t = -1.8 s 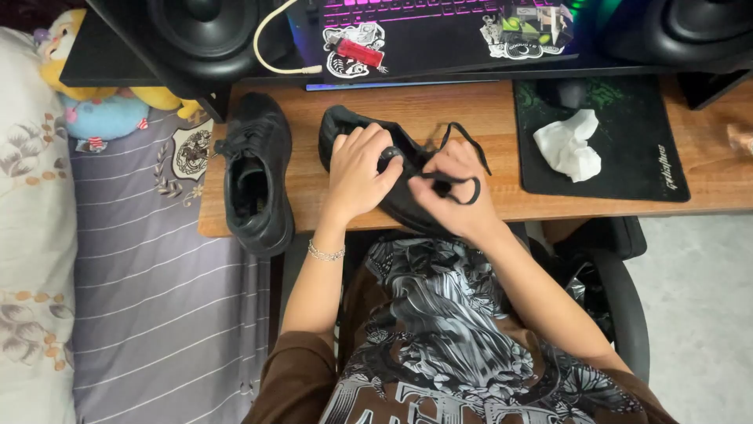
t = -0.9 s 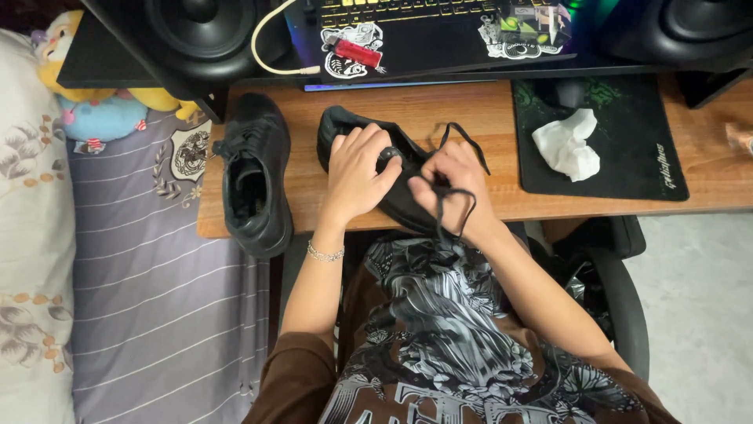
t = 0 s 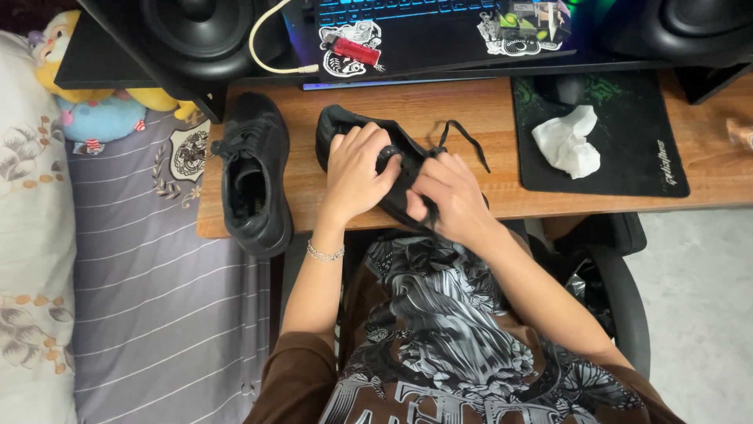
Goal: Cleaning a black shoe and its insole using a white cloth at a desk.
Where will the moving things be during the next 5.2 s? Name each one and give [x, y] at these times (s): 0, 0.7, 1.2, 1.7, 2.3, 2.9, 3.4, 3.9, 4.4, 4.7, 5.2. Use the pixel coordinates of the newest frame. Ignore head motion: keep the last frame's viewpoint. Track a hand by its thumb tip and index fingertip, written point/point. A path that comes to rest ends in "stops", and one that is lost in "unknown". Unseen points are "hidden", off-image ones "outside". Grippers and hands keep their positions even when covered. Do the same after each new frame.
black shoelace: [440, 165] [460, 165] [456, 153] [464, 152] [466, 153] [466, 154] [465, 154] [466, 154] [464, 158] [440, 185] [445, 182]
right hand: [404, 190]/[421, 200] [534, 109]/[558, 82] [416, 179]/[418, 176] [409, 184]/[427, 180] [411, 177]/[431, 187] [412, 183]/[430, 190] [411, 188]/[427, 194] [411, 185]/[431, 195] [412, 182]/[430, 196] [402, 190]/[430, 191] [414, 177]/[433, 186]

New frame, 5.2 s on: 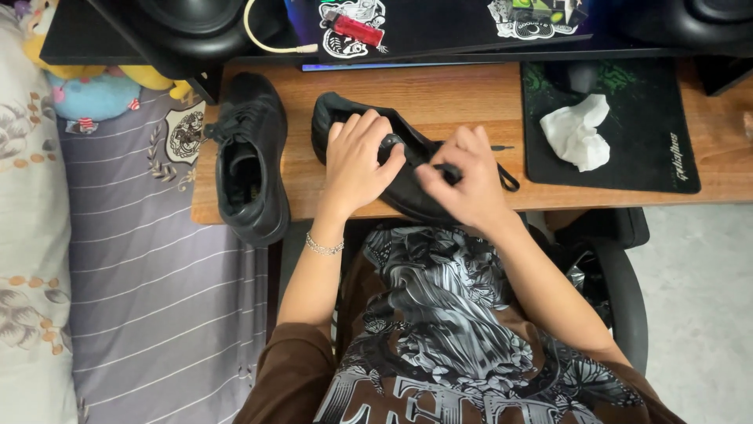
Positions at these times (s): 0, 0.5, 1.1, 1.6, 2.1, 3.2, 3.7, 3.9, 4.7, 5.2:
black shoelace: [449, 172] [451, 172] [442, 174] [453, 170] [460, 175] [461, 177] [471, 154] [493, 149] [470, 157] [462, 160]
left hand: [401, 147]/[389, 150] [401, 147]/[389, 149] [401, 147]/[389, 148] [400, 147]/[388, 148] [401, 145]/[389, 149] [392, 134]/[388, 150] [393, 134]/[386, 148] [393, 137]/[384, 149] [398, 141]/[412, 106] [398, 146]/[400, 139]
right hand: [418, 167]/[437, 176] [420, 167]/[437, 177] [409, 175]/[429, 181] [411, 177]/[434, 185] [414, 169]/[431, 176] [415, 169]/[431, 178] [484, 124]/[486, 137] [525, 96]/[528, 134] [436, 152]/[440, 150] [436, 160]/[443, 155]

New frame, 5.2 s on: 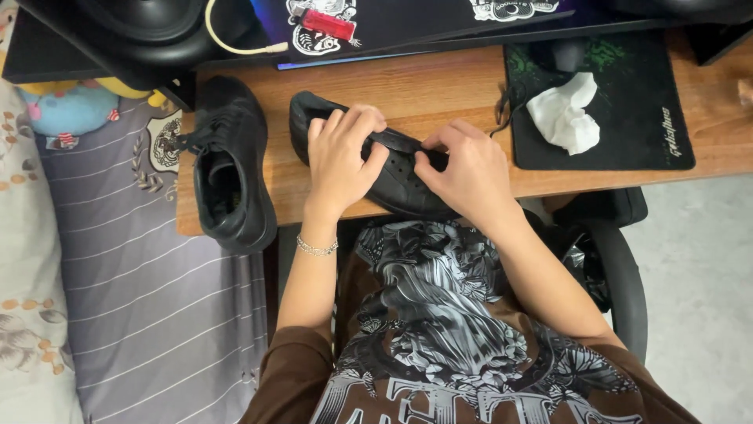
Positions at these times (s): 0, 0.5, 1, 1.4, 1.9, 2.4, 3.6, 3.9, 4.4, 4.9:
black shoelace: [447, 153] [456, 146] [444, 150] [434, 150] [436, 147] [439, 148] [436, 141] [441, 135] [447, 127] [453, 122]
left hand: [381, 143]/[382, 137] [386, 147]/[393, 135] [388, 151]/[405, 147] [390, 152]/[402, 147] [391, 150]/[403, 146] [389, 149]/[401, 146] [389, 149]/[398, 143] stops
right hand: [420, 155]/[428, 149] [428, 155]/[430, 147] [420, 160]/[428, 143] [415, 147]/[424, 150] [421, 148]/[427, 142] [427, 146]/[430, 144] [414, 141]/[418, 132] [431, 128]/[429, 126] [433, 125]/[434, 132] [438, 127]/[433, 129]

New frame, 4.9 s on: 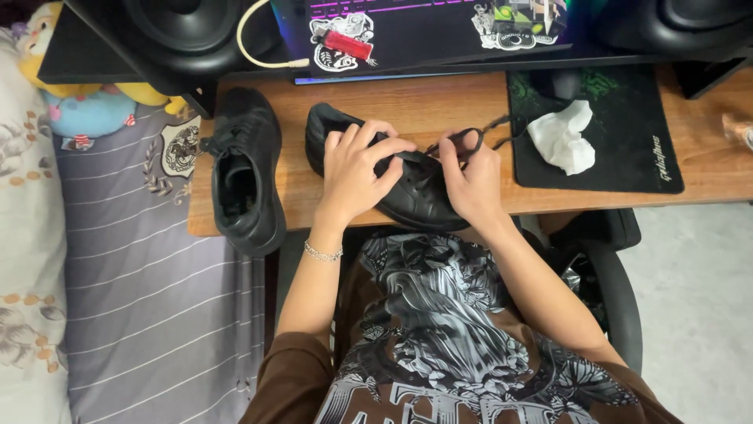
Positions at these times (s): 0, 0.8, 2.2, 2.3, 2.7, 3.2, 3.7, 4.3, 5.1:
black shoelace: [461, 139] [460, 138] [459, 134] [456, 136] [457, 133] [450, 133] [448, 139] [440, 150] [436, 155]
right hand: [447, 143]/[442, 145] [434, 147]/[437, 149] [441, 138]/[439, 138] [426, 148]/[431, 148] [462, 118]/[457, 121] [441, 135]/[440, 140] [436, 147]/[439, 147] [471, 125]/[499, 103] [436, 171]/[436, 164]

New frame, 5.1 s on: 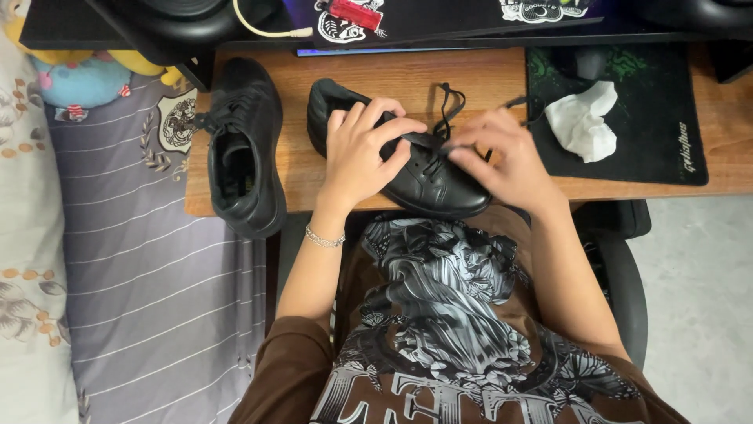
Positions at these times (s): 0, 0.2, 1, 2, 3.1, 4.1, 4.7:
left hand: [406, 143]/[417, 134] [407, 142]/[418, 133] [411, 141]/[418, 96] [410, 140]/[399, 88] [419, 164]/[399, 90] [416, 164]/[400, 97] [418, 164]/[399, 97]
right hand: [446, 154]/[447, 146] [475, 114]/[469, 101] [432, 171]/[434, 167] [422, 170]/[433, 172] [422, 174]/[431, 169] [415, 167]/[432, 177] [416, 171]/[434, 181]

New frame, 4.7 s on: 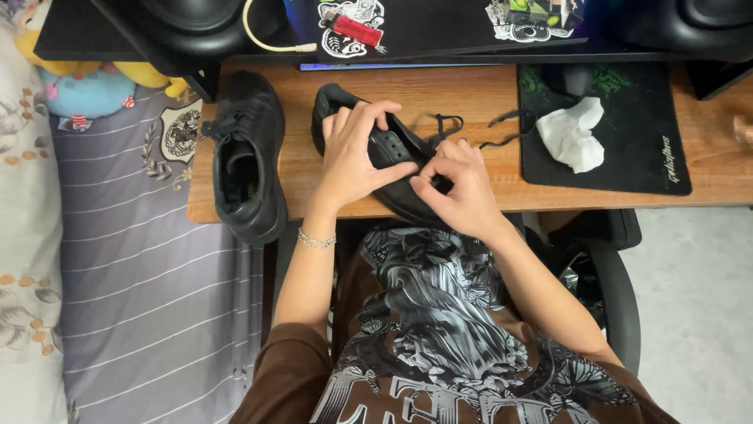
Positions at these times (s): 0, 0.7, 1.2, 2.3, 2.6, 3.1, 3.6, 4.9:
black shoelace: [445, 141] [445, 150] [443, 158] [453, 170] [451, 168] [462, 170] [467, 183] [447, 190]
right hand: [413, 180]/[430, 190] [418, 174]/[437, 184] [416, 178]/[438, 185] [428, 174]/[446, 187] [416, 187]/[440, 189] [463, 160]/[463, 172] [432, 174]/[442, 190] [412, 179]/[425, 187]

